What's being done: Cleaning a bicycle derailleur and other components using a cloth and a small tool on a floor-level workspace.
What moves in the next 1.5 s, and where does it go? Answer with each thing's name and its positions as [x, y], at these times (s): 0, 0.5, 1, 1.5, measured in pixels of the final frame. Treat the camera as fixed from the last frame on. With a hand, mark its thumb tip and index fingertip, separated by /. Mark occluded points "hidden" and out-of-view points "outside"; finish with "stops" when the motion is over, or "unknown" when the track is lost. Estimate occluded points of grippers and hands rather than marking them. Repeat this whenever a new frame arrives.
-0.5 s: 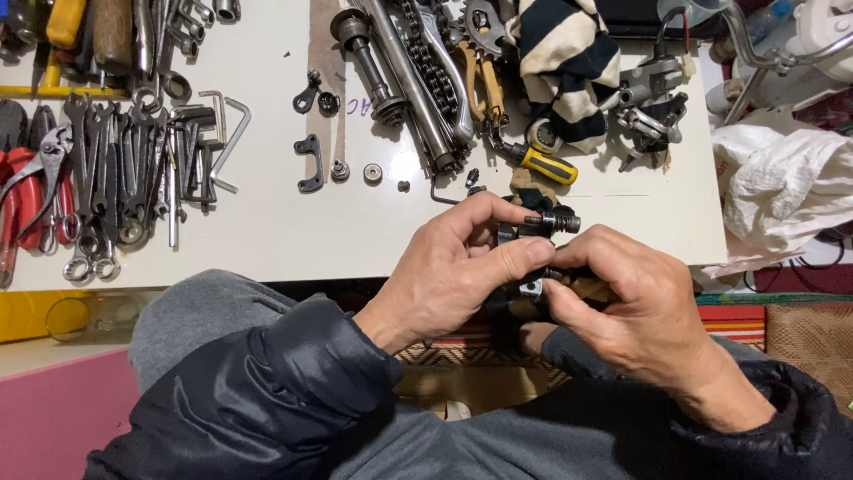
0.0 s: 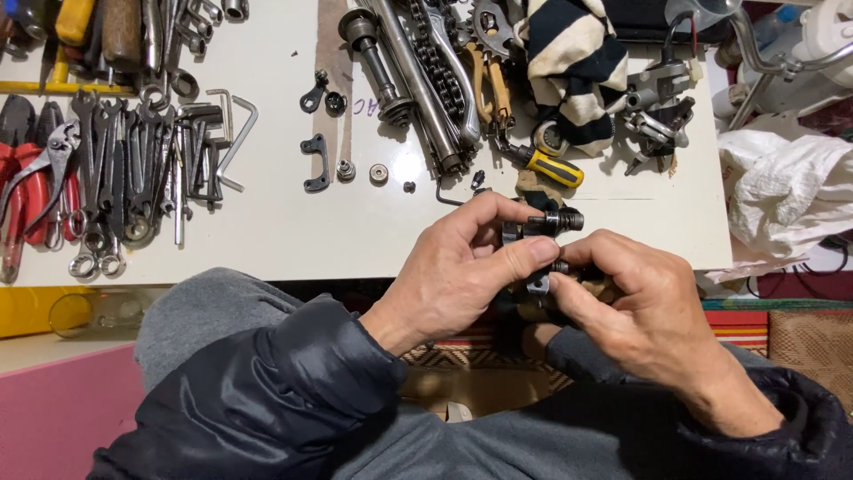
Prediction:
black bicycle derailleur: [540, 235] [510, 214] [499, 207] [518, 220]
black and tan striped cloth: [580, 284] [601, 272] [550, 260] [563, 276]
left hand: [539, 255]/[539, 232] [490, 181]/[527, 223] [469, 174]/[514, 199] [488, 181]/[522, 208]
right hand: [560, 286]/[561, 277] [654, 217]/[646, 201] [548, 292]/[538, 249] [553, 295]/[542, 271]

